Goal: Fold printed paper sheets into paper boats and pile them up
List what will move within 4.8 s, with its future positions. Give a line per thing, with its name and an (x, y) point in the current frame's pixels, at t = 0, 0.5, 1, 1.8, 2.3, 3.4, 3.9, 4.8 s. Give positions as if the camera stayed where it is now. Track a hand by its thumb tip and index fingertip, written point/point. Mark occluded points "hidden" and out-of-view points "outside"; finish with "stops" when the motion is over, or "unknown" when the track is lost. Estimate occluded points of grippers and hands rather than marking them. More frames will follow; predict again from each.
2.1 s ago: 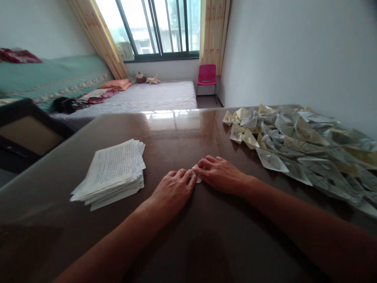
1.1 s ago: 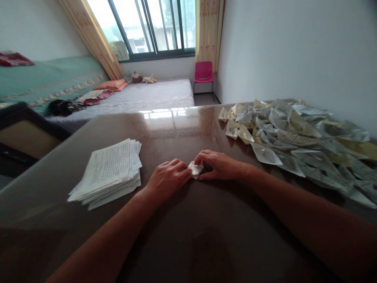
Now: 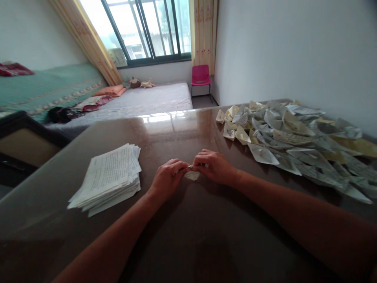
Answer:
cream printed paper boat: (192, 173) (191, 172) (191, 171) (190, 151) (188, 157) (191, 165) (190, 165) (282, 126)
left hand: (189, 169)/(190, 171) (187, 169)/(191, 167) (188, 166)/(191, 166) (171, 153)/(170, 154) (182, 166)/(183, 165) (186, 167)/(184, 168) (184, 166)/(182, 168) (115, 192)/(115, 177)
right hand: (193, 170)/(196, 171) (192, 167)/(194, 168) (192, 165)/(196, 167) (203, 145)/(207, 148) (198, 155)/(202, 155) (193, 169)/(194, 174) (192, 166)/(197, 173) (257, 144)/(248, 131)

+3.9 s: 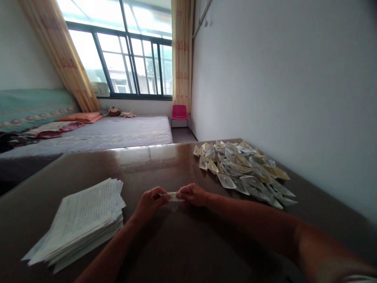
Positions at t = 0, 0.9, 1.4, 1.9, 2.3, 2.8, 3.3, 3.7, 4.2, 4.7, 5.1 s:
cream printed paper boat: (173, 197) (234, 160) stops
printed paper sheet: (80, 216) (80, 216) (91, 214) (88, 214) (90, 215) (90, 215) (82, 220) (80, 223) (81, 219) (80, 219) (77, 218)
left hand: (169, 197)/(167, 199) (97, 234)/(95, 218) (93, 237)/(96, 225) (84, 233)/(89, 233) (96, 233)/(95, 219) (66, 221)/(75, 214) (59, 221)/(62, 218) (57, 224)/(61, 220) (56, 225)/(61, 217) stops
right hand: (176, 197)/(179, 204) (220, 175)/(214, 166) (217, 187)/(211, 182) (213, 194)/(207, 193) (208, 203)/(202, 204) (142, 220)/(135, 218) (91, 226)/(99, 215) (97, 222)/(101, 221) (54, 260)/(58, 239) (63, 245)/(69, 244) (65, 226)/(83, 222)

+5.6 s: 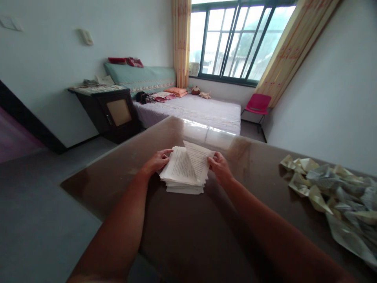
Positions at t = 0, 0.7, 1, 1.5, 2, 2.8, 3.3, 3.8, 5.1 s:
printed paper sheet: (199, 160) (261, 173) (269, 187) (261, 189) (255, 187) (256, 186) (258, 186) (259, 188) (257, 183)
left hand: (172, 160)/(174, 152) (208, 158)/(210, 151) (250, 199)/(258, 198) (245, 190)/(246, 184) (242, 186)/(246, 185) (256, 206)/(262, 200) (254, 206)/(260, 200) (248, 195)/(243, 194) (245, 190)/(248, 185)
right hand: (206, 157)/(208, 156) (281, 186)/(275, 183) (272, 211)/(264, 203) (277, 199)/(271, 203) (269, 195)/(266, 187) (271, 194)/(266, 188) (257, 221)/(261, 199) (278, 207)/(275, 206) (272, 198)/(269, 199)

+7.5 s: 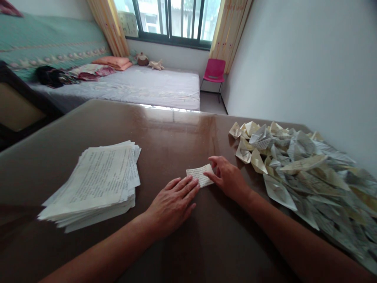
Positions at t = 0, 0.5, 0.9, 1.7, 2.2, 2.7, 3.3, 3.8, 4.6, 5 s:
printed paper sheet: (200, 175) (201, 177) (199, 178) (200, 175) (204, 180) (202, 181) (197, 176) (195, 174) (193, 172) (193, 171)
left hand: (195, 204)/(202, 187) (191, 201)/(198, 188) (189, 195)/(192, 190) (192, 194)/(193, 187) (185, 182)/(188, 175) (190, 193)/(193, 188) (188, 189)/(191, 185) (188, 193)/(194, 188) (187, 196)/(196, 185) (188, 196)/(197, 187)
right hand: (206, 172)/(208, 163) (206, 207)/(206, 183) (207, 191)/(207, 179) (209, 178)/(209, 155) (209, 171)/(209, 157) (210, 174)/(208, 159) (205, 184)/(204, 167) (208, 190)/(204, 190) (202, 179)/(210, 180) (203, 178)/(207, 176)

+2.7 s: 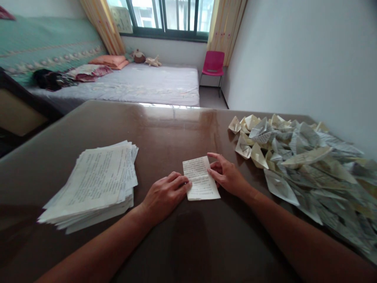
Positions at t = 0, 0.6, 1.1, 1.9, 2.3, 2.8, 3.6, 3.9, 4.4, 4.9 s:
printed paper sheet: (200, 178) (195, 174) (193, 172) (191, 169) (191, 168) (193, 169) (191, 178) (194, 177) (196, 176) (197, 175)
left hand: (188, 191)/(191, 186) (186, 187)/(189, 183) (186, 191)/(193, 186) (185, 194)/(194, 183) (186, 194)/(195, 184) (185, 194)/(195, 184) (196, 202)/(199, 199) (189, 190)/(189, 190) (190, 182)/(190, 176) (191, 182)/(190, 175)
right hand: (208, 171)/(206, 156) (202, 182)/(202, 164) (206, 187)/(203, 188) (200, 176)/(208, 177) (201, 176)/(206, 173) (210, 185)/(207, 182) (204, 185)/(199, 181) (202, 190)/(198, 184) (203, 189)/(199, 183) (206, 195)/(197, 192)

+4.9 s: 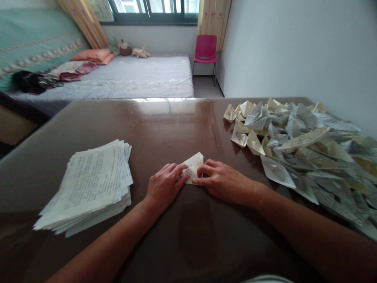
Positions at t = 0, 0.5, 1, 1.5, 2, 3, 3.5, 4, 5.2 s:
printed paper sheet: (193, 168) (188, 168) (189, 168) (190, 172) (199, 179) (199, 171) (192, 175) (192, 174) (193, 172)
left hand: (187, 175)/(186, 168) (183, 196)/(192, 183) (183, 196)/(193, 183) (179, 185)/(186, 178) (186, 189)/(194, 181) (191, 187)/(193, 167) (183, 180)/(188, 175) (191, 190)/(193, 178) (191, 187)/(190, 173)
right hand: (203, 187)/(194, 185) (204, 193)/(195, 183) (203, 175)/(198, 173) (201, 175)/(202, 165) (198, 177)/(198, 161) (205, 157)/(201, 155) (201, 174)/(194, 169) (198, 194)/(194, 173) (203, 175)/(203, 174)

